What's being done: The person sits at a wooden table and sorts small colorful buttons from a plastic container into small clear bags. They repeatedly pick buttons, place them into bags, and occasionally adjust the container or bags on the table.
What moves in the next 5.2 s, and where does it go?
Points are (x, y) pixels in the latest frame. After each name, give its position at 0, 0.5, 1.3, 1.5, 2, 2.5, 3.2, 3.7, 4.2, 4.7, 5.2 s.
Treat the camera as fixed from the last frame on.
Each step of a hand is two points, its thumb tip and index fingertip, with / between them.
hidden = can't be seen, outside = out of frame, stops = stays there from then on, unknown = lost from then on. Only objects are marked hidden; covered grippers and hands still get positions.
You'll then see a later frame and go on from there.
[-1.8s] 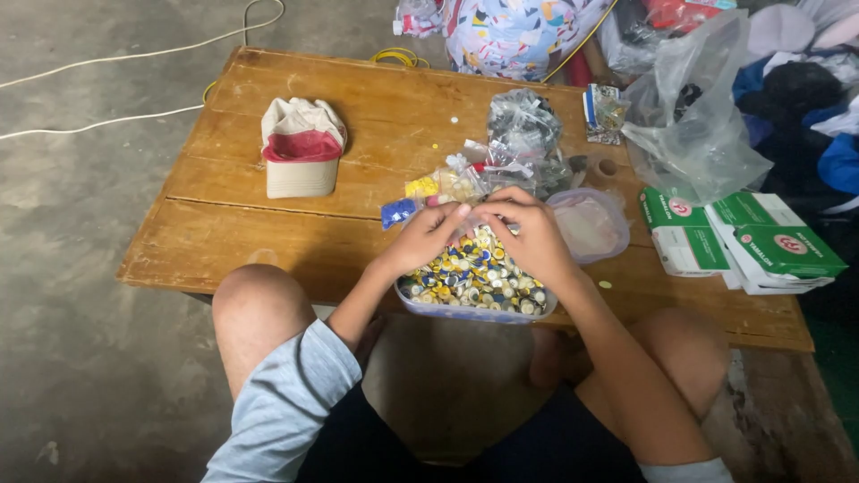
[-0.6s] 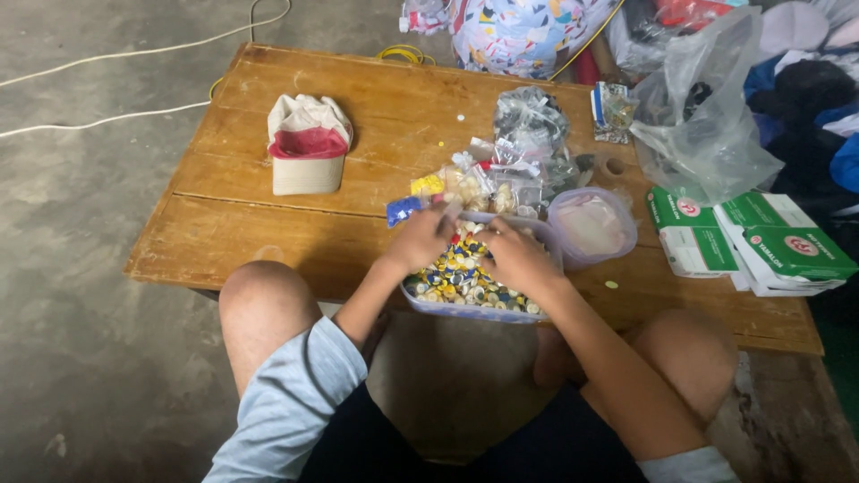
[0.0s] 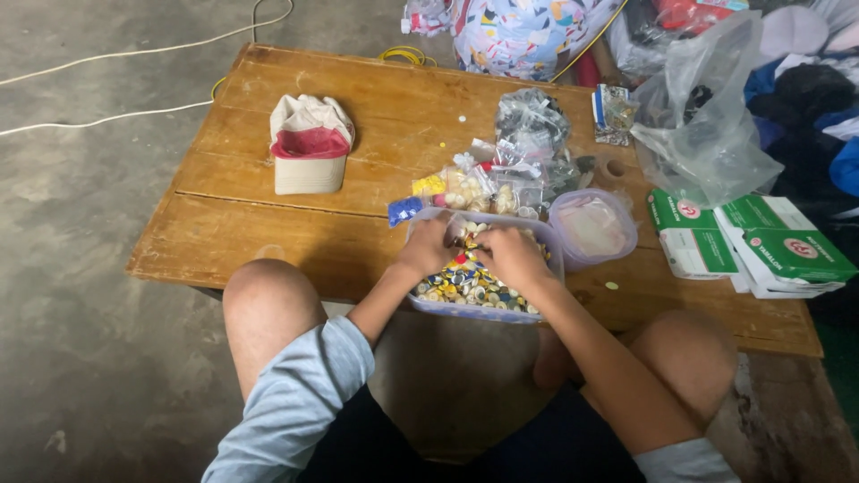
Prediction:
small clear plastic bag: (448, 224) (452, 222) (449, 223) (449, 223) (453, 227) (455, 231) (446, 213) (444, 205) (468, 216) (467, 222) (453, 215)
left hand: (465, 256)/(457, 229) (464, 248)/(455, 217) (458, 243)/(454, 220) (460, 243)/(455, 218) (467, 244)/(460, 227) (459, 252)/(458, 231) (471, 229)/(465, 225) (469, 209)/(466, 201) (468, 190)/(479, 217) (471, 190)/(481, 209) (448, 183)/(466, 211)
right hand: (476, 255)/(472, 250) (474, 251)/(473, 254) (463, 262)/(464, 253) (464, 259)/(463, 253) (463, 258)/(464, 254) (465, 259)/(461, 256) (469, 234)/(464, 227) (482, 215)/(480, 208) (484, 206)/(483, 195) (482, 207)/(477, 202) (474, 255)/(472, 252)

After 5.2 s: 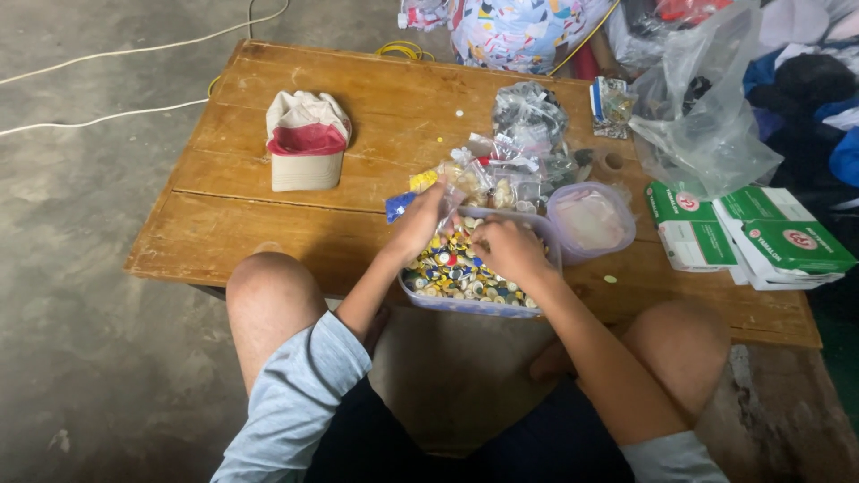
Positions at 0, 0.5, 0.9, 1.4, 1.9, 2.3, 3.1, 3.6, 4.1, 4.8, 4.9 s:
small clear plastic bag: (450, 208) (457, 210) (459, 212) (464, 214) (464, 206) (466, 203) (449, 206) (454, 228) (461, 228) stops
left hand: (444, 176)/(463, 205) (454, 184)/(466, 217) (458, 186)/(467, 219) (466, 197)/(465, 220) (460, 191)/(469, 203) (489, 214)/(485, 184) (479, 203)/(457, 210) (470, 235)/(457, 229) (483, 233)/(472, 224) (477, 235)/(474, 227) (476, 229)/(469, 219)
right hand: (472, 248)/(470, 246) (470, 245)/(470, 241) (471, 245)/(470, 241) (467, 245)/(465, 242) (489, 199)/(485, 194) (491, 190)/(488, 185) (492, 245)/(508, 231) (470, 251)/(497, 247) (454, 267)/(477, 256) (462, 252)/(475, 250) (466, 250)/(477, 247)

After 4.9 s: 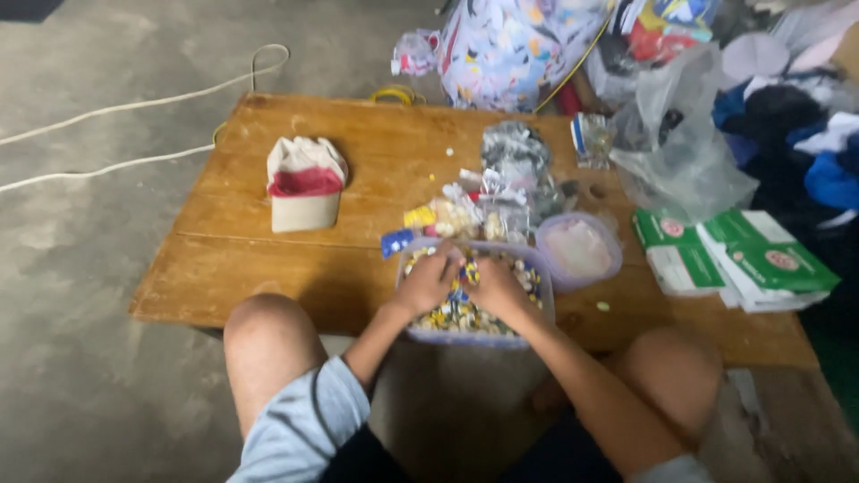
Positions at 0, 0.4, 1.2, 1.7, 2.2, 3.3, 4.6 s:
small clear plastic bag: (452, 258) (453, 256) (454, 256) (456, 251) (447, 247) (416, 244) (435, 252)
left hand: (466, 262)/(460, 253) (471, 259)/(462, 257) (468, 258)/(468, 272) (467, 248)/(469, 253) (456, 234)/(461, 256) (410, 228)/(427, 240) (459, 253)/(442, 247)
right hand: (459, 283)/(470, 279) (461, 291)/(468, 273) (482, 282)/(476, 277) (483, 272)/(476, 275) (475, 278)/(476, 270) (477, 283)/(472, 266) (465, 284)/(463, 275)

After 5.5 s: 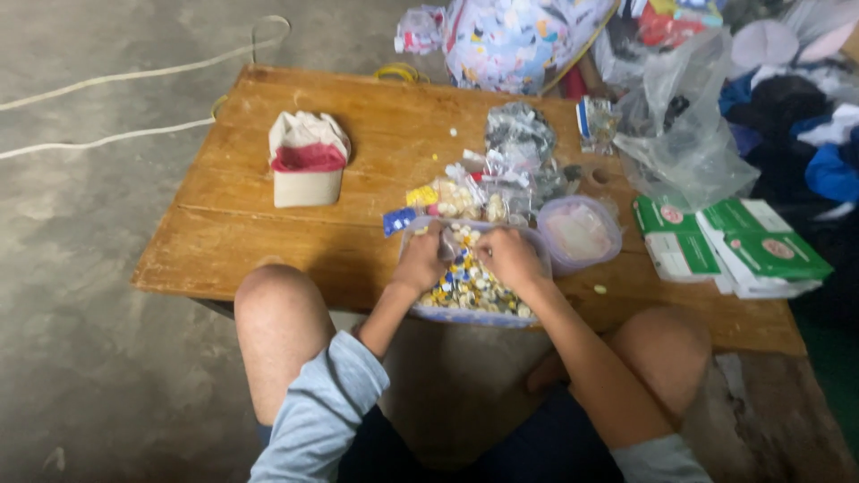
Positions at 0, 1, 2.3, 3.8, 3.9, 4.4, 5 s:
left hand: (451, 263)/(447, 230) (461, 254)/(455, 240) (463, 246)/(464, 234) (464, 249)/(460, 230) (464, 250)/(461, 233) (466, 250)/(457, 234) (475, 260)/(460, 243)
right hand: (477, 257)/(472, 259) (477, 261)/(473, 257) (474, 243)/(467, 232) (466, 239)/(461, 232) (467, 238)/(461, 233) (471, 232)/(467, 227) (466, 240)/(465, 230)

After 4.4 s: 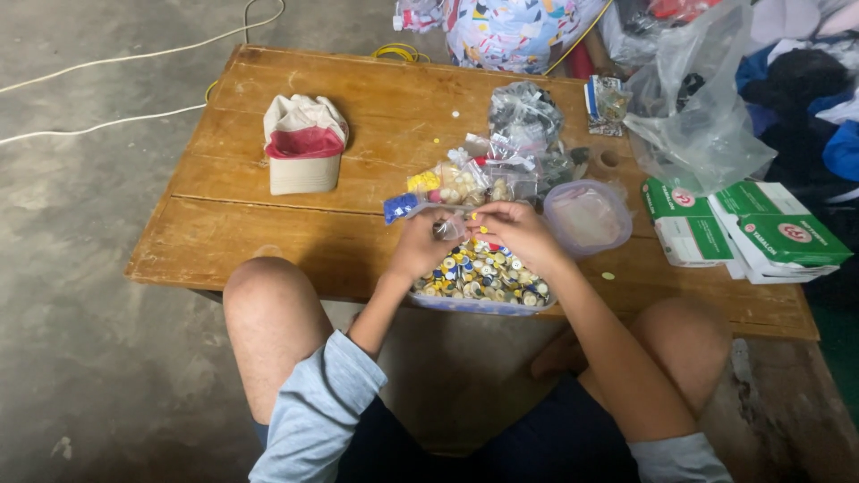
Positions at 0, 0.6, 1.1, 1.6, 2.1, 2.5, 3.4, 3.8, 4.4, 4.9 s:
small clear plastic bag: (451, 228) (452, 230) (455, 231) (457, 228) (439, 210) (425, 217) (447, 218) (432, 210) (427, 212) (440, 213)
left hand: (471, 237)/(461, 221) (480, 248)/(465, 230) (485, 246)/(468, 234) (483, 243)/(467, 234) (457, 208)/(454, 229) (440, 193)/(439, 204) (451, 210)/(463, 220) (446, 204)/(450, 202) (429, 187)/(438, 198) (464, 212)/(455, 204)
right hand: (476, 219)/(471, 213) (471, 227)/(469, 217) (492, 217)/(481, 196) (475, 223)/(473, 202) (489, 238)/(487, 233) (466, 257)/(461, 248) (468, 240)/(461, 232) (464, 241)/(460, 231) (439, 260)/(436, 256) (456, 236)/(453, 229)

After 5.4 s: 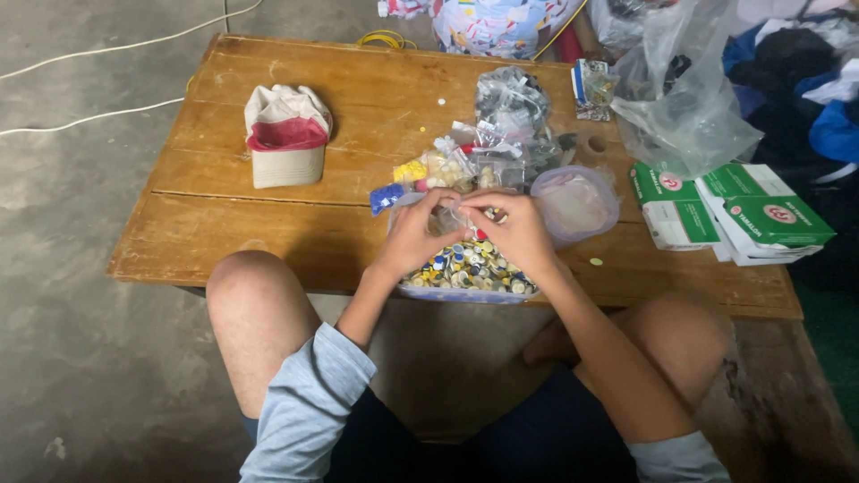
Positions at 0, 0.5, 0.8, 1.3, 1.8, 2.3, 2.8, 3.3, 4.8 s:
small clear plastic bag: (450, 217) (411, 197) (405, 195) (418, 199) (422, 209) (424, 216) (427, 218) (425, 221) (418, 194)
left hand: (468, 235)/(461, 198) (409, 180)/(424, 181) (403, 160)/(403, 170) (408, 175)/(430, 188) (447, 218)/(439, 201) (433, 241)/(429, 220) (434, 242)/(429, 224) (433, 239)/(428, 223) (447, 196)/(443, 200)
right hand: (466, 211)/(458, 204) (454, 235)/(444, 231) (450, 241)/(451, 239) (441, 248)/(441, 243) (436, 241)/(433, 237) (456, 230)/(452, 234) (441, 245)/(438, 248) (440, 251)/(440, 252) (450, 199)/(450, 193)

